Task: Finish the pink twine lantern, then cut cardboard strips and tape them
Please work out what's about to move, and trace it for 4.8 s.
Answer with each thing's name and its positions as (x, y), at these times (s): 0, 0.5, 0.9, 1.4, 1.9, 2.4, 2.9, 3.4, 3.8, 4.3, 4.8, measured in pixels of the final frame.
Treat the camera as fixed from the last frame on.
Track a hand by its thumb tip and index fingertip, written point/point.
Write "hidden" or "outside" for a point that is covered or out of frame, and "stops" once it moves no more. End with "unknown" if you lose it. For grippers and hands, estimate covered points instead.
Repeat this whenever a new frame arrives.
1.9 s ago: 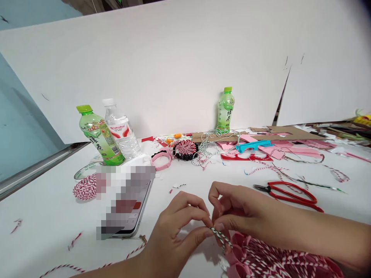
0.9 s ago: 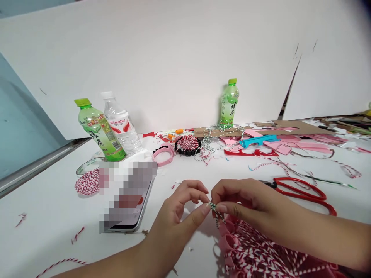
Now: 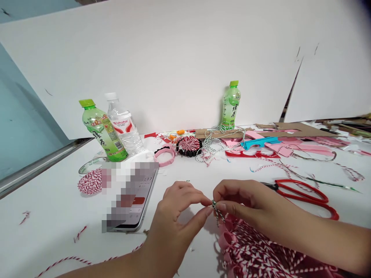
pink woven twine lantern: (270, 253) (268, 254) (263, 254) (266, 253) (267, 251) (266, 256) (262, 261) (260, 261) (259, 261) (259, 259) (261, 256)
left hand: (210, 207)/(213, 210) (209, 204)/(211, 213) (209, 207)/(210, 216) (210, 205)/(210, 215) (209, 210)/(210, 208) (213, 208)/(212, 218) (212, 209)/(209, 219) (211, 207)/(206, 218) (207, 199)/(206, 208) (208, 202)/(208, 213) (209, 204)/(213, 203)
right hand: (215, 205)/(220, 215) (215, 206)/(219, 216) (214, 216)/(213, 213) (218, 210)/(220, 217) (213, 207)/(217, 212) (216, 217)/(214, 217) (219, 221)/(216, 225) (220, 214)/(215, 221) (219, 216)/(221, 223) (215, 212)/(219, 221) (216, 209)/(213, 211)

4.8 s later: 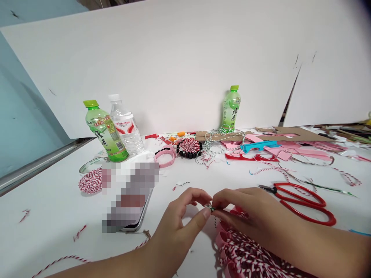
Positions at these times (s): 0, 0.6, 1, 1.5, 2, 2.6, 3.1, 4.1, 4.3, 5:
pink woven twine lantern: (258, 255) (258, 257) (256, 260) (257, 261) (255, 259) (255, 255) (253, 257) (255, 258) (258, 252) (265, 251)
left hand: (209, 204)/(213, 203) (213, 206)/(211, 212) (213, 207)/(209, 216) (211, 203)/(205, 215) (207, 200)/(206, 210) (206, 208)/(217, 209) (206, 207)/(214, 212) (206, 208)/(212, 222) (206, 206)/(209, 218) (205, 199)/(204, 218)
right hand: (215, 209)/(213, 211) (215, 217)/(213, 213) (214, 215)/(223, 231) (213, 213)/(223, 230) (214, 210)/(218, 224) (214, 210)/(221, 224) (217, 213)/(219, 228) (216, 215)/(214, 224) (217, 214)/(212, 224) (216, 210)/(215, 221)

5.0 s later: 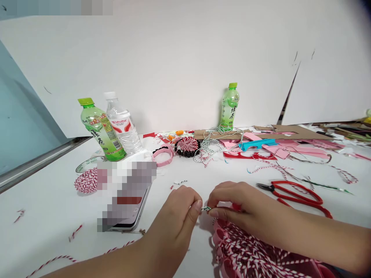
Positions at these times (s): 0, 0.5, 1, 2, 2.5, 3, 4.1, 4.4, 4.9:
pink woven twine lantern: (261, 251) (263, 247) (261, 255) (267, 240) (264, 240) (259, 242) (261, 250) (263, 254) (255, 260)
red-handled scissors: (292, 193) (292, 193) (292, 193) (292, 193) (267, 189) (245, 193) (240, 203) (240, 205) (234, 206)
left hand: (201, 198)/(200, 217) (201, 198)/(205, 204) (202, 207)/(209, 213) (213, 212)/(200, 218) (207, 197)/(203, 207) (210, 198)/(208, 205) (213, 200)/(207, 206) (213, 199)/(206, 204) (212, 200)/(209, 207)
right hand: (212, 210)/(211, 221) (214, 198)/(209, 212) (212, 213)/(210, 216) (272, 184)/(267, 189) (278, 190)/(273, 184) (249, 202)/(238, 196) (238, 209)/(238, 202) (234, 209)/(234, 201) (240, 212)/(237, 211)

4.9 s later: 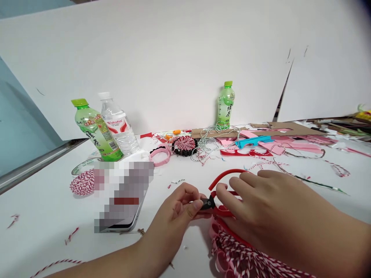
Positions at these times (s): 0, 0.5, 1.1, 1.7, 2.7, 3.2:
pink woven twine lantern: (249, 255) (248, 257) (246, 258) (248, 258) (262, 249) (264, 250)
left hand: (206, 197)/(204, 204) (205, 198)/(202, 208) (206, 199)/(203, 209) (205, 198)/(202, 208) (197, 191)/(193, 198) (189, 181)/(186, 195)
right hand: (235, 208)/(231, 207) (237, 207)/(229, 204) (224, 209)/(219, 196) (221, 207)/(215, 193) (232, 199)/(218, 203) (212, 200)/(217, 207)

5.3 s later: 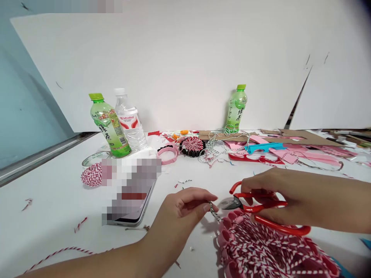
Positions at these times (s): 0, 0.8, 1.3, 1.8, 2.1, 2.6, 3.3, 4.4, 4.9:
pink woven twine lantern: (271, 249) (264, 249) (265, 251) (265, 252) (266, 252) (263, 254) stops
red-handled scissors: (255, 206) (250, 212) (248, 212) (246, 212) (247, 212) (245, 215) (244, 217) (251, 217) (257, 221)
left hand: (212, 205)/(220, 201) (210, 207)/(221, 199) (211, 207)/(220, 199) (212, 209)/(221, 203) (214, 208)/(223, 202) (212, 211)/(226, 206) (213, 213)/(227, 205) (214, 208)/(224, 202) (212, 205)/(223, 201)
right hand: (255, 211)/(260, 216) (246, 216)/(252, 222) unknown

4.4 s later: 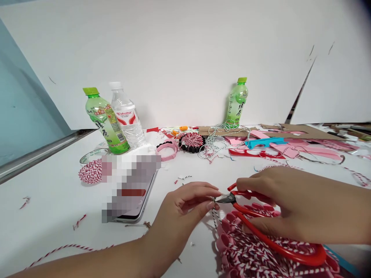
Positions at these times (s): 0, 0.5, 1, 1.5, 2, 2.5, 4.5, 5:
pink woven twine lantern: (268, 250) (267, 252) (262, 256) (261, 257) (262, 254) (260, 253) (264, 254) (264, 260)
red-handled scissors: (254, 212) (260, 216) (256, 218) (253, 221) (249, 217) (247, 219) (260, 218) (255, 221)
left hand: (215, 203)/(226, 197) (213, 201)/(224, 196) (217, 211)/(234, 205) (215, 211)/(236, 207) (214, 206)/(235, 201) (214, 207)/(236, 201) (216, 206)/(230, 202) (218, 211)/(242, 207)
right hand: (243, 215)/(251, 208) (251, 218)/(258, 212) unknown

